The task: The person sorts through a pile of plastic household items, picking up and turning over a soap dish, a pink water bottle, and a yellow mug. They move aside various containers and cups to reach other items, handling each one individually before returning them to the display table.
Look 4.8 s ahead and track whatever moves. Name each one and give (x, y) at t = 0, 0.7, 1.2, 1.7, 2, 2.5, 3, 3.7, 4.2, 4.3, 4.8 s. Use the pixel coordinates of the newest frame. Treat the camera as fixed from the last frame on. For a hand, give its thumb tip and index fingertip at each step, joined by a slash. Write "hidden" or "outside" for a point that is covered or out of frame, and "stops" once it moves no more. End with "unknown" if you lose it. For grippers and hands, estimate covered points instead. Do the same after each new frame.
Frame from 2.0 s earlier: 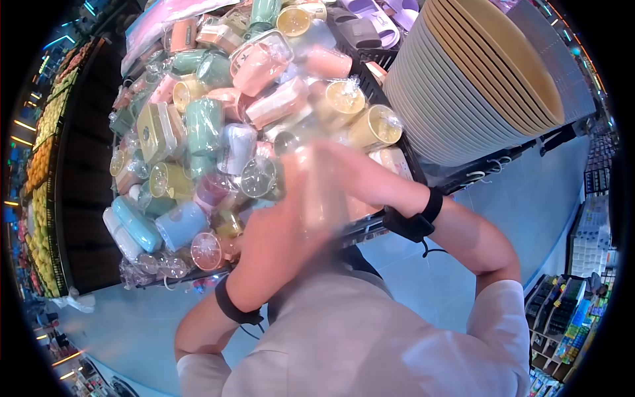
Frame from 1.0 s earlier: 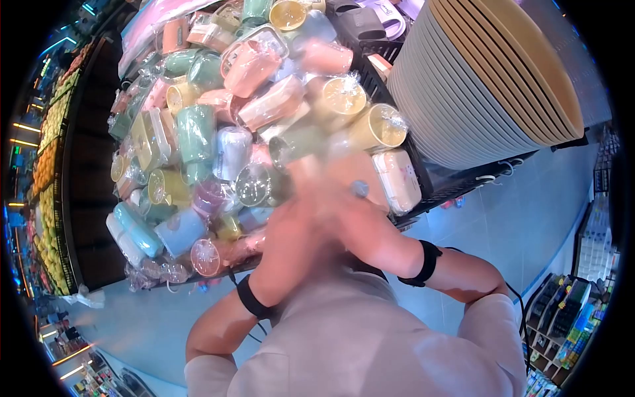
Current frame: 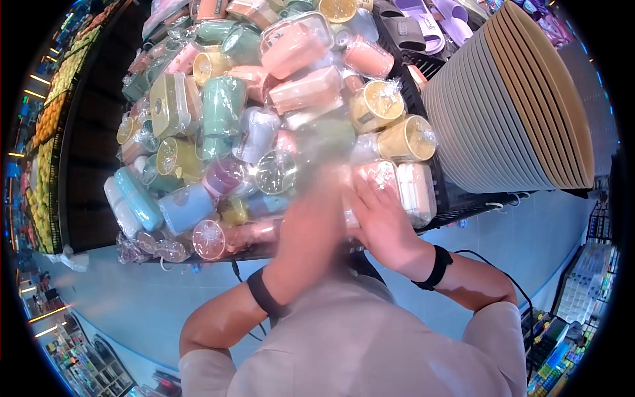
peach soap box in plastic wrap: (337, 197) (343, 199) (339, 217) stops
dark green cup in plastic wrap: (275, 173) (275, 173) (275, 173) (278, 173) (285, 171) (261, 216) (252, 237) (252, 233) (252, 226) stops
blue cup in plastic wrap: (186, 208) (186, 208) (186, 208) (186, 208) (186, 208) (186, 208) (186, 208) (186, 208) (165, 206) (153, 203) (271, 164)
pink bottle with purple cap: (223, 177) (223, 177) (223, 177) (223, 177) (223, 177) (223, 177) (223, 177) (223, 177) (206, 188) (203, 191) (182, 206)
left hand: (337, 231)/(336, 186) (334, 239)/(332, 199) (259, 250)/(249, 225) (217, 247)/(200, 227) (227, 241)/(216, 222) (238, 251)/(208, 213) (244, 262)/(211, 222) (216, 251)/(191, 226) (171, 237)/(162, 230) (164, 239)/(150, 230) (229, 234)/(214, 196)
right hand: (352, 230)/(346, 188) (369, 231)/(363, 190) (345, 237)/(336, 209) (265, 190)/(257, 160) (280, 200)/(266, 156) (260, 236)/(221, 206) (241, 240)/(209, 222) (233, 237)/(213, 218) (180, 218)/(177, 199) (171, 223)/(159, 199) (268, 155)/(266, 150)

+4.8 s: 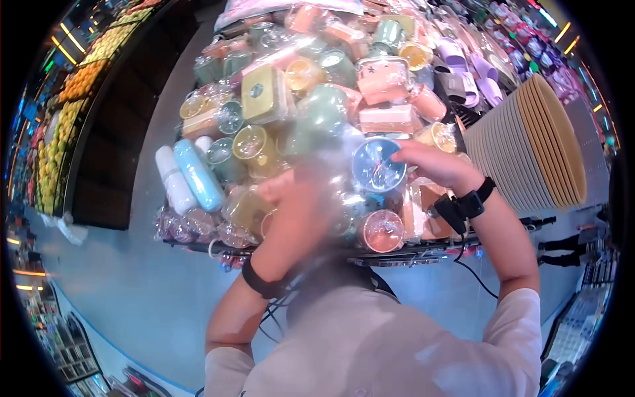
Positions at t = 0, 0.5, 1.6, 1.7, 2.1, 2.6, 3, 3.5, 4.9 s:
blue cup in plastic wrap: (378, 166) (370, 189) (362, 197) stops
pink bottle with purple cap: (280, 186) (298, 177) (306, 176) (293, 182) (273, 186) (384, 234) (403, 272) (350, 271) (294, 178)
left hand: (337, 215)/(335, 177) (369, 212)/(359, 155) (316, 193)/(312, 169) (276, 194)/(270, 179) (247, 219)/(234, 199) (323, 243)/(309, 195) (356, 270)/(356, 237) (298, 282)/(297, 251) (266, 214)/(266, 197)
right hand: (392, 155)/(377, 154) (381, 188)/(362, 166) (335, 184)/(323, 153) (317, 195)/(307, 162) (303, 187)/(293, 163) (430, 254)/(428, 206) (437, 294)/(440, 262) (407, 280)/(408, 245) (326, 169)/(333, 158)

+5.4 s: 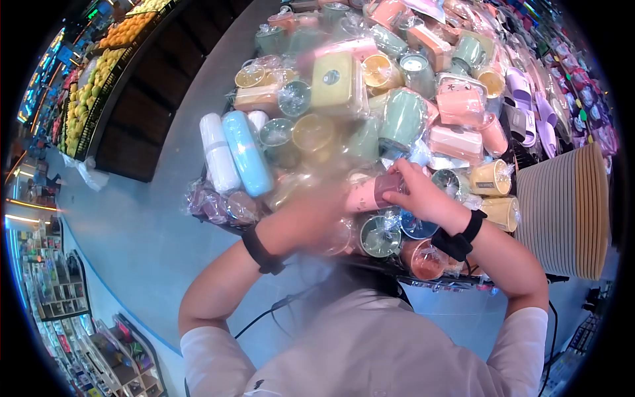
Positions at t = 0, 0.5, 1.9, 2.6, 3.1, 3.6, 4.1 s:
pink bottle with purple cap: (359, 197) (356, 175) (257, 147) (353, 172) (355, 193) (356, 180) (370, 193)
light blue toothbrush case: (247, 153) (247, 153) hidden (323, 130) (325, 164) (329, 149) (349, 161)
white toothbrush case: (219, 153) (219, 153) (217, 134) (298, 170) (304, 200) (317, 179) hidden
left hand: (343, 223)/(354, 195) (303, 192)/(301, 154) (232, 165)/(217, 135) (335, 211)/(346, 170) (312, 232)/(315, 148) (327, 198)/(321, 133) (349, 201)/(349, 126)
right hand: (389, 196)/(392, 170) (418, 188)/(416, 134) (251, 146)/(246, 148) (338, 203)/(329, 170) (363, 223)/(328, 146) (352, 201)/(341, 132) (380, 220)/(352, 138)

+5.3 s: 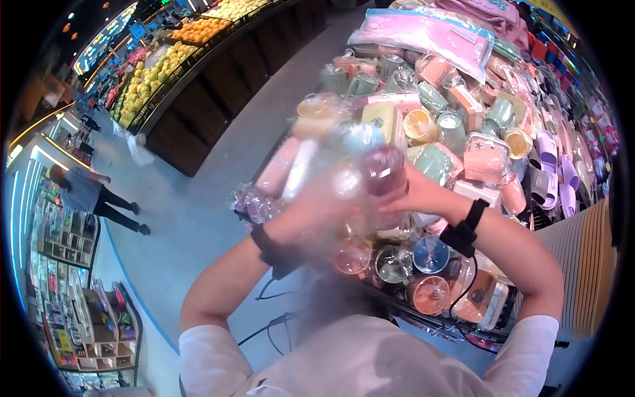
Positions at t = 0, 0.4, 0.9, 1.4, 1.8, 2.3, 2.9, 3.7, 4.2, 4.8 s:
pink bottle with purple cap: (381, 181) (313, 153) (327, 178) (332, 179) (337, 171) (335, 188) stops
light blue toothbrush case: (359, 142) (294, 104) (303, 148) (306, 156) (307, 157) (304, 171) stops
white toothbrush case: (345, 185) (267, 125) (276, 153) (280, 147) (271, 173) (284, 154) (283, 166) stops
yellow mug in plastic wrap: (353, 166) (353, 166) (353, 166) (353, 166) (353, 166) (353, 166) (353, 166) (353, 166) (376, 230) (379, 216)
left hand: (358, 208)/(355, 168) (277, 121)/(282, 116) (282, 161)/(275, 132) (289, 170)/(292, 144) (308, 150)/(314, 117) (285, 191)/(294, 147) (258, 221)/(285, 188) (317, 239)/(333, 216) (364, 223)/(387, 200) (367, 215)/(383, 205)
right hand: (382, 209)/(371, 159) (294, 134)/(294, 135) (310, 164)/(317, 162) (315, 157)/(327, 158) (309, 183)/(319, 171) (302, 200)/(324, 180) (305, 248)/(304, 221) (374, 220)/(368, 206) (374, 262)/(373, 254) (383, 252)/(369, 239)

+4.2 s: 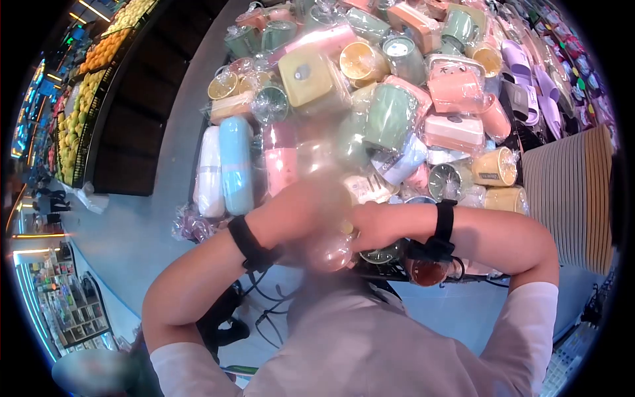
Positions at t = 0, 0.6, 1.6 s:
pink bottle with purple cap: (281, 159) (281, 159) (302, 182)
yellow mug in plastic wrap: (342, 213) (341, 201) (333, 204)
left hand: (324, 216)/(345, 174) (326, 196)/(342, 176) (256, 259)/(251, 225)
right hand: (352, 253)/(349, 238) (358, 255)/(337, 231) (308, 198)/(311, 162)

